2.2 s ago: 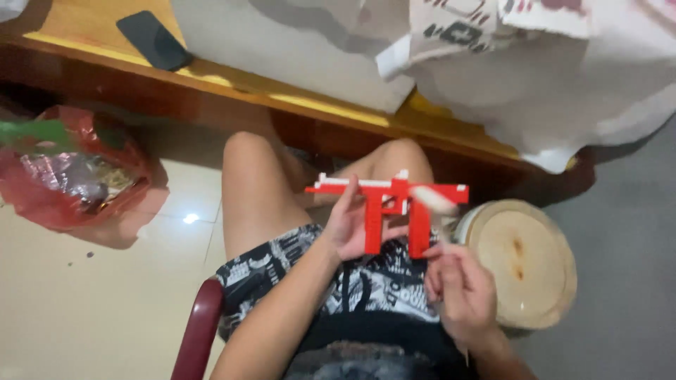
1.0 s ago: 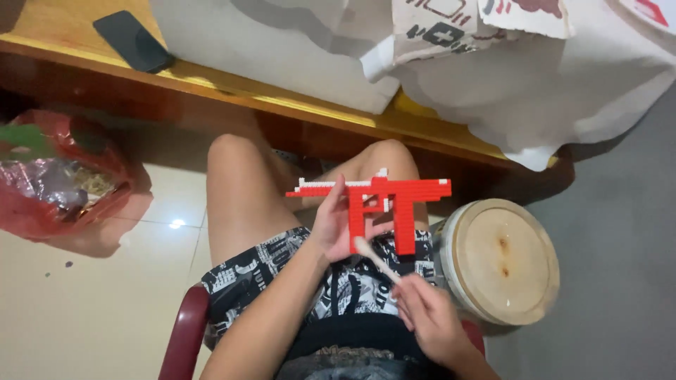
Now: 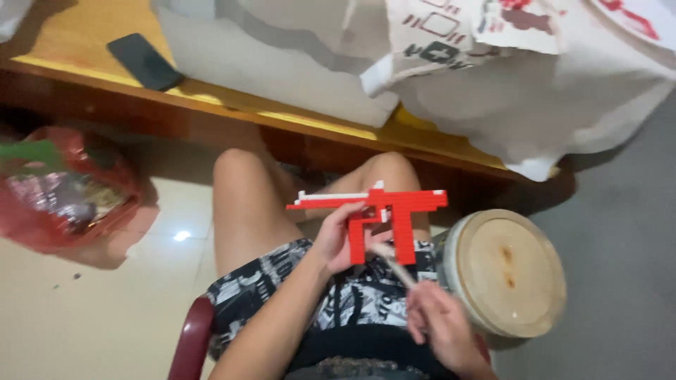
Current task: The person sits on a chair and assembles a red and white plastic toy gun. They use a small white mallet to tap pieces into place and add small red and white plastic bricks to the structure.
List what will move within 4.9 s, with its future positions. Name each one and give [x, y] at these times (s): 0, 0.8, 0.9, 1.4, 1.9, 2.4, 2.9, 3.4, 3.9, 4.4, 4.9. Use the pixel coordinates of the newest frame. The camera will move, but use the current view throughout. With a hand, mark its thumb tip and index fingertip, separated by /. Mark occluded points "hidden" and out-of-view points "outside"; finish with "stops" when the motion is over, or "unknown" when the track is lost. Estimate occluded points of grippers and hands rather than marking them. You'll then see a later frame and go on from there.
red and white brick toy gun: [373, 204] [388, 199] [392, 199] [375, 208] [369, 219] [367, 226] [364, 227] [365, 224] stops
small white mallet: [399, 270] [414, 233] [410, 233] [409, 239] [373, 257] [375, 269] [365, 275] [374, 255] [379, 239] [358, 283] [362, 307]
left hand: [363, 199]/[376, 184] [361, 198]/[388, 194] [363, 197]/[387, 194] [360, 195]/[365, 199] [347, 189]/[360, 203] [341, 190]/[372, 193] [337, 190]/[370, 186] [339, 190]/[373, 185] [341, 194]/[375, 184] [338, 186]/[371, 180] [333, 183]/[362, 181]
right hand: [414, 283]/[407, 305] [434, 260]/[422, 279] [435, 260]/[423, 276] [434, 271]/[422, 283] [398, 277]/[386, 295] [402, 297]/[387, 315] [390, 299]/[385, 320] [400, 274]/[397, 296] [404, 260]/[399, 284] [387, 295]/[386, 319] [388, 309]/[390, 336]

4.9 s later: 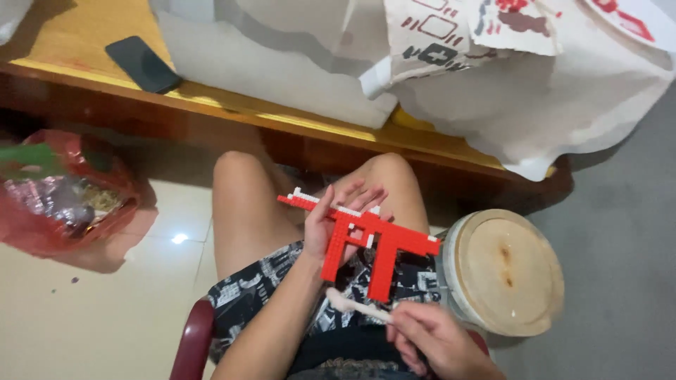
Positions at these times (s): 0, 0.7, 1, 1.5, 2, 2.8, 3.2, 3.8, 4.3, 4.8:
red and white brick toy gun: [360, 224] [364, 226] [362, 223] [361, 227] [362, 227] [363, 223] [364, 225] [418, 292] [419, 300] [431, 316]
small white mallet: [362, 308] [375, 272] [389, 242] [395, 232] [418, 245] [427, 317] [447, 258] [467, 227] [476, 237] [480, 246]
left hand: [332, 185]/[360, 183] [335, 186]/[365, 183] [337, 187]/[368, 184] [335, 187]/[367, 183] [332, 187]/[364, 183] [331, 182]/[362, 179] [334, 186]/[366, 181] [460, 293]/[483, 273] [428, 299]/[429, 279] [464, 335]/[463, 310]
right hand: [388, 311]/[390, 337] [400, 276]/[401, 305] [408, 254]/[403, 281] [425, 244]/[421, 273] [444, 260]/[439, 283] [443, 308]/[443, 327] [463, 272]/[453, 297] [477, 258]/[456, 270] [475, 267]/[447, 278] [480, 274]/[451, 284]

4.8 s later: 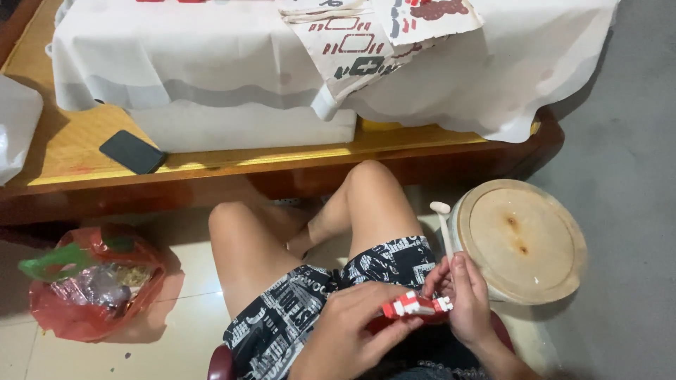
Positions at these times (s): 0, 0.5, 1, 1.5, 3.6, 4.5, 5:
red and white brick toy gun: [410, 310] [402, 279] [387, 266] [347, 229] [334, 239] [217, 206] hidden
small white mallet: [446, 232] [493, 215] [493, 143] outside [485, 6] stops
left hand: [420, 323]/[417, 299] [428, 315]/[429, 288] [392, 274]/[388, 248] [356, 249]/[359, 219] [350, 247]/[357, 199] [259, 195]/[239, 167] unknown
right hand: [458, 257]/[437, 274] [496, 243]/[472, 248] [502, 176]/[492, 154] [518, 8]/[512, 4] [384, 252]/[373, 219] outside outside

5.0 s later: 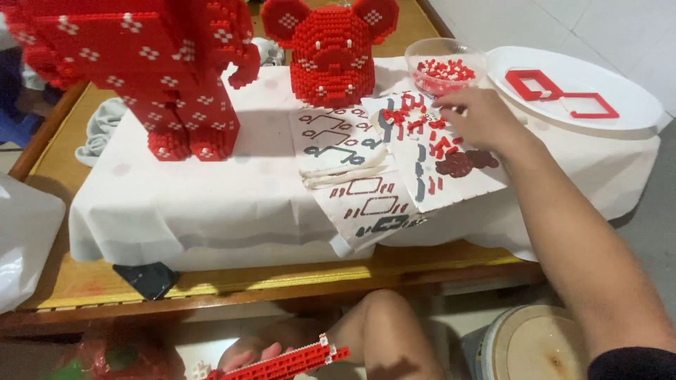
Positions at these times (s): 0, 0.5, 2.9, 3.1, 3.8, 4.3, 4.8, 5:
red and white brick toy gun: hidden hidden [247, 354] [245, 361] outside outside outside outside
right hand: [447, 110]/[434, 105] [446, 103]/[434, 102] [451, 59]/[455, 60] [466, 38]/[467, 37] outside outside outside outside

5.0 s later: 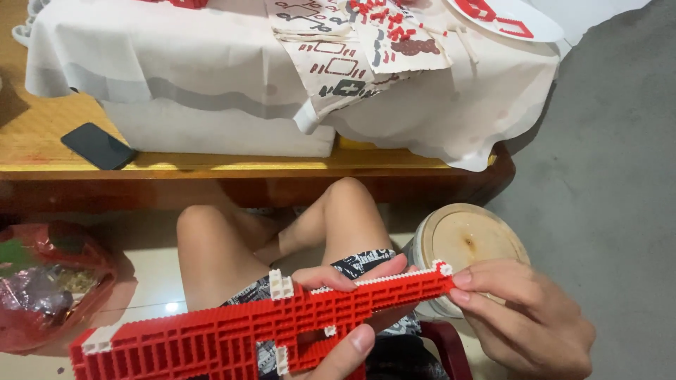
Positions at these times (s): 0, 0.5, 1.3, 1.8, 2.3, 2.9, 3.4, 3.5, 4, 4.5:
red and white brick toy gun: [287, 319] [288, 320] [288, 321] [288, 322] [287, 322] [289, 319] [376, 334] [381, 335] [375, 327] [277, 283]
small red brick: [452, 284] [450, 285] [446, 282] [445, 281] [442, 276] [428, 266] hidden hidden hidden hidden
left hand: [375, 326]/[356, 291] [374, 325]/[355, 292] [366, 327]/[353, 294] [365, 327]/[352, 295] [365, 323]/[350, 292] [365, 311]/[348, 286] [370, 333]/[402, 288] [363, 346]/[407, 299] [376, 360]/[368, 339] [342, 292]/[324, 263]
right hand: [451, 291]/[454, 288] [450, 292]/[453, 290] [443, 292]/[449, 286] [447, 295]/[448, 288] [448, 288]/[447, 281] [434, 277]/[435, 268] [459, 304]/[430, 281] [464, 315]/[432, 289] [443, 293]/[420, 280] [445, 256]/[406, 246]

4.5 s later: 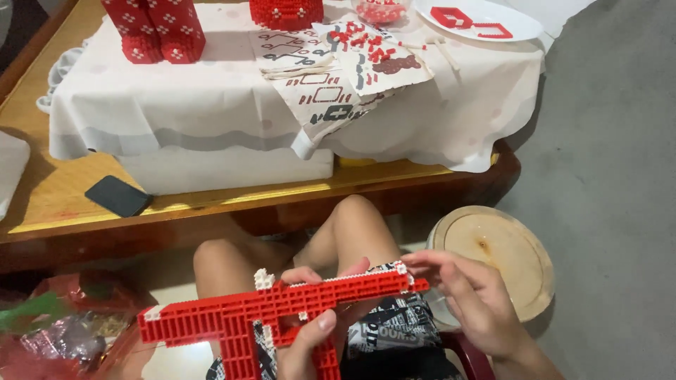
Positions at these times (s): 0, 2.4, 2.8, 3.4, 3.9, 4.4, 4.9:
red and white brick toy gun: [280, 308] hidden [216, 237] [206, 212] [238, 270] [255, 321] [261, 306]
clear plastic bowl of red and white bricks: [380, 9] [294, 26] [300, 46] stops
small white brick: hidden hidden hidden [304, 18] [400, 123] [434, 313] [420, 309]
right hand: [443, 264]/[407, 258] [307, 13]/[302, 14] [302, 45]/[295, 48] [302, 13]/[304, 13] [376, 117]/[380, 116] [425, 323]/[433, 306] [420, 325]/[429, 312]

